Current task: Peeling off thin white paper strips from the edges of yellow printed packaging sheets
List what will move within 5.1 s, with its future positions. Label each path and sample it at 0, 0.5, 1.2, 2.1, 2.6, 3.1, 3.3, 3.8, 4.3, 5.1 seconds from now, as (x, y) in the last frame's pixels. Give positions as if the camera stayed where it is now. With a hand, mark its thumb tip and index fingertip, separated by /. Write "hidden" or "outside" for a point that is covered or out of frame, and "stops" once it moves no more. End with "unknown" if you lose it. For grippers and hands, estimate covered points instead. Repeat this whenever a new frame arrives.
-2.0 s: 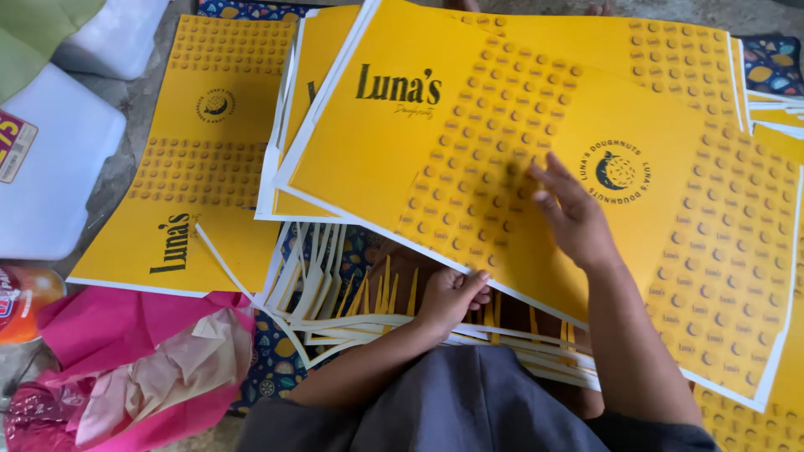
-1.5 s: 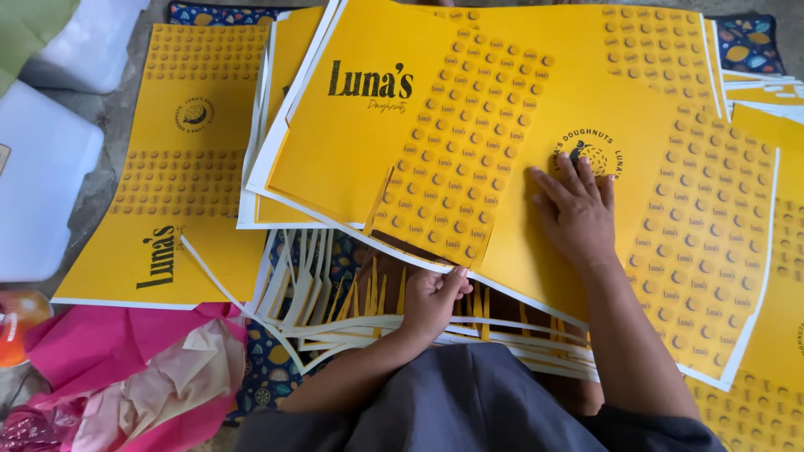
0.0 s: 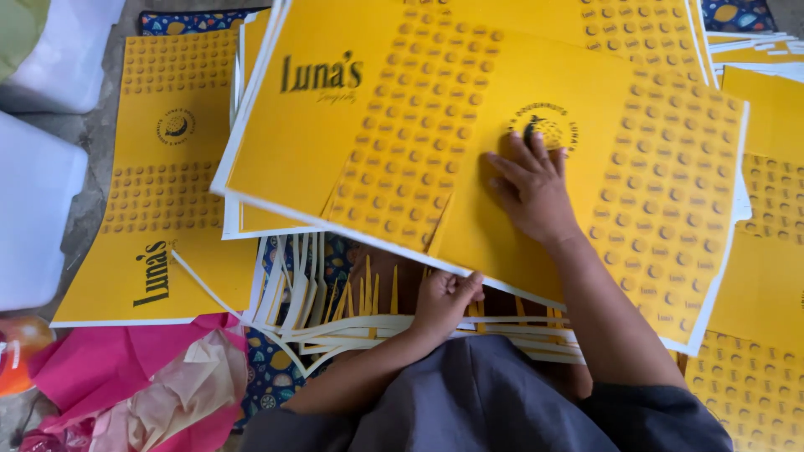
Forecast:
yellow printed packaging sheet: (484, 136) (463, 124) (474, 117) (438, 192) (464, 192) (462, 183) stops
thin white paper edge strip: (459, 270) (437, 267) (445, 278) (387, 307) (384, 314) (379, 319) (377, 316) (375, 312) (373, 317) (384, 318)
left hand: (481, 276)/(477, 286) (457, 269)/(459, 273) (510, 304)/(497, 286) (494, 360)/(490, 370) (584, 289)/(574, 237) (581, 265)/(570, 229) (582, 265)/(572, 229) (573, 262)/(569, 227) (570, 261)/(566, 227) (568, 268)/(569, 234)
right hand: (491, 185)/(488, 156) (553, 204)/(548, 174) (542, 197)/(535, 166) (594, 360)/(580, 361) (599, 376)/(599, 386) (608, 390)/(622, 412) (609, 394)/(624, 415) (609, 390)/(621, 413) (608, 409)/(620, 430) (632, 342)/(638, 367)

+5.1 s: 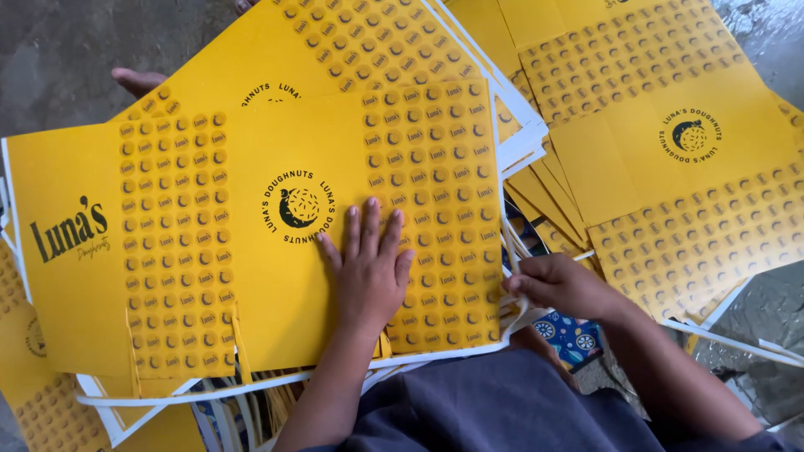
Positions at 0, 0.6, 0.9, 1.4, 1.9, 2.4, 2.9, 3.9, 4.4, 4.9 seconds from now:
yellow printed packaging sheet: (258, 239) (256, 238) (256, 234) (258, 233) (256, 235) (255, 235) (254, 243) (253, 228) (238, 226) (251, 214)
thin white paper edge strip: (295, 377) (293, 381) (288, 381) (294, 378) (294, 374) (288, 370) (274, 377) (387, 330) (433, 304) (428, 302)
left hand: (411, 251)/(399, 212) (412, 255)/(400, 217) (413, 259)/(402, 220) (413, 267)/(404, 226) (414, 268)/(405, 227) (412, 269)/(402, 227) (407, 245)/(390, 205) (260, 417)/(221, 380) (279, 438)/(280, 407) (248, 354)/(258, 349)
right hand: (510, 279)/(525, 298) (490, 214)/(499, 224) (517, 224)/(522, 242) (502, 165)/(510, 193) (525, 164)/(523, 171) (503, 122)/(515, 128) (551, 150)/(554, 125) (550, 243)/(549, 219) (531, 263)/(522, 246) (527, 195)/(490, 187)

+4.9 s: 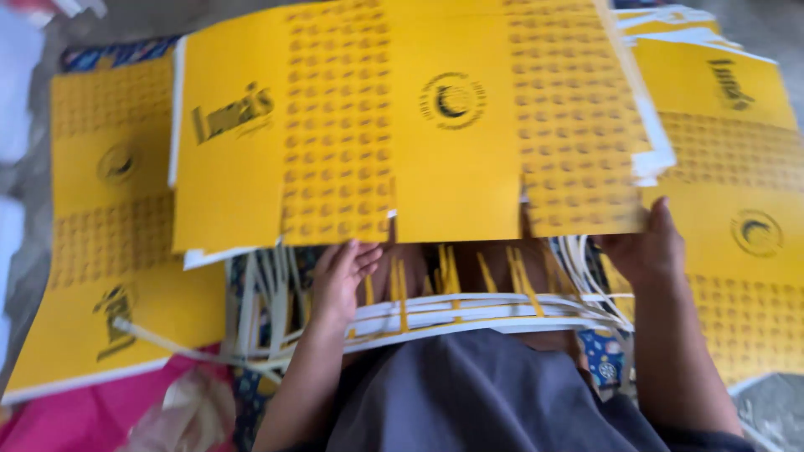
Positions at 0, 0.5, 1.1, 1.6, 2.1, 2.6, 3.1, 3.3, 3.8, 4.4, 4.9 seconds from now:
yellow printed packaging sheet: (408, 123) (486, 127) (700, 185) (727, 199) (705, 187) stops
yellow printed packaging sheet: (433, 36) (433, 36) (433, 36) (433, 36) (433, 36) (433, 36) (420, 95) (431, 85) (479, 61) (492, 85) (453, 68)
thin white paper edge strip: hidden hidden hidden hidden (417, 208) (417, 208) (417, 208) (440, 195) (549, 147) (578, 175) (447, 236)
left hand: (352, 241)/(359, 244) (440, 212)/(446, 213) (643, 219)/(622, 197) (635, 230)/(645, 206) (434, 209)/(427, 172) (354, 222)/(343, 198) (303, 217)/(302, 208) (228, 237)/(216, 227) (385, 302)/(384, 279) (334, 233)/(345, 248) (327, 236)/(344, 249)
right hand: (662, 195)/(620, 184) (670, 249)/(668, 251) (686, 352)/(682, 356) (699, 345)/(713, 366) (679, 247)/(743, 241) (413, 206)/(410, 162) (411, 198)/(390, 181) (436, 172)/(409, 169) (395, 215)/(381, 165) (356, 237)/(342, 199) (348, 213)/(327, 188)

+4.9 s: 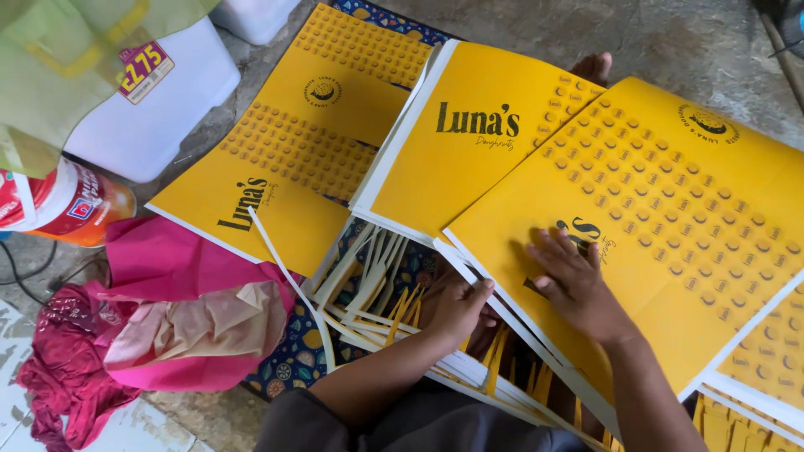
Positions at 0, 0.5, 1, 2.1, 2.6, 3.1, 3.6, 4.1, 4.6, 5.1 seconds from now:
yellow printed packaging sheet: (653, 213) (660, 218) (674, 202) (746, 262) (743, 280) (674, 289) (663, 306) (651, 309) (636, 313) (637, 309)
thin white paper edge strip: (553, 349) (516, 342) (529, 368) (516, 409) (575, 361) (594, 407) (592, 436) (579, 429) (567, 432) (556, 429)
left hand: (493, 284)/(489, 302) (464, 273)/(479, 278) (524, 325)/(513, 326) (506, 312)/(513, 292) (543, 274)/(551, 247) (499, 262)/(499, 239) (629, 305)/(632, 265) (613, 303)/(627, 269) (622, 307)/(620, 272) (621, 304)/(618, 268)
right hand: (537, 281)/(528, 247) (577, 262)/(575, 233) (609, 262)/(609, 237) (532, 351)/(509, 356) (546, 350)/(528, 365) (606, 392)/(596, 401) (579, 411)/(555, 409) (635, 441)/(586, 429) outside outside

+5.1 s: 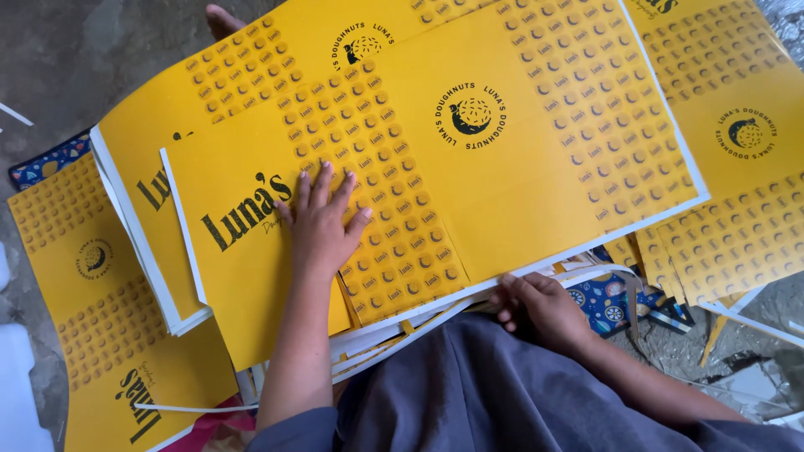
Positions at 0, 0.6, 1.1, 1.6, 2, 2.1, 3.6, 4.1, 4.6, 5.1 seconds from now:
yellow printed packaging sheet: (421, 169) (409, 181) (379, 194) (376, 188) (368, 189) (365, 189) (363, 171) (357, 167) (354, 168) (344, 175)
thin white paper edge strip: (490, 284) (488, 308) (469, 295) (490, 289) (489, 295) (493, 291) (489, 311) (490, 319) (496, 308) (500, 312)
left hand: (370, 204)/(353, 176) (352, 221)/(341, 186) (349, 195)/(337, 165) (514, 144)/(505, 103) (508, 147)/(502, 105) (506, 148)/(501, 107) (510, 146)/(482, 105) (507, 151)/(482, 106) stops
right hand: (498, 275)/(500, 298) (487, 305)/(486, 329) (572, 267)/(556, 269) (550, 264)/(543, 273) (594, 273)/(568, 272) (611, 259)/(585, 256) (597, 183)/(591, 195) (608, 178)/(616, 188) (570, 109)/(600, 104) (573, 106)/(582, 119)

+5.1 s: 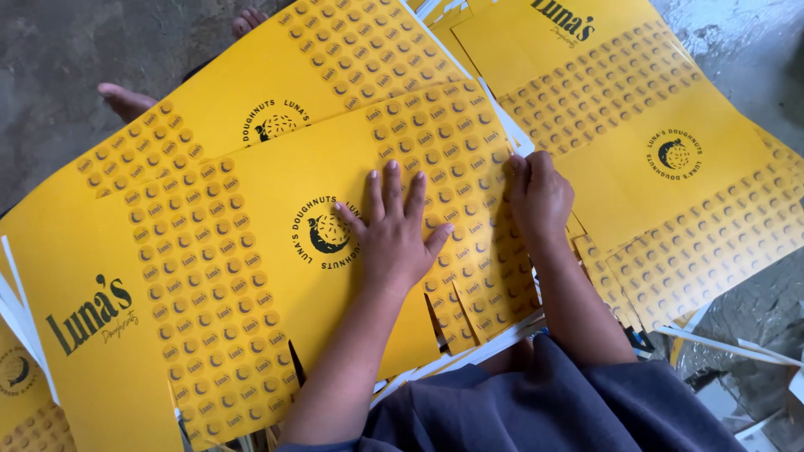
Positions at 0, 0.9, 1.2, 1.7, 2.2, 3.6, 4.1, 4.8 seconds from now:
yellow printed packaging sheet: (283, 266) (281, 275) (281, 281) (281, 287) (275, 284) (647, 140) (644, 136) (506, 301)
thin white paper edge strip: (477, 349) (480, 355) (477, 362) (465, 336) stops
left hand: (450, 222)/(418, 175) (450, 229)/(422, 181) (450, 230)/(422, 182) (446, 220)/(415, 174) (474, 287)/(475, 242) (525, 294)/(528, 252) (506, 278)/(509, 235) (239, 399)/(177, 386)
right hand: (515, 158)/(526, 169) (508, 85)/(512, 89) (495, 105)/(502, 108) (564, 146)/(561, 138) (518, 264)/(514, 267) (683, 304)/(685, 309) (680, 306)/(738, 323) (379, 316)/(362, 290)

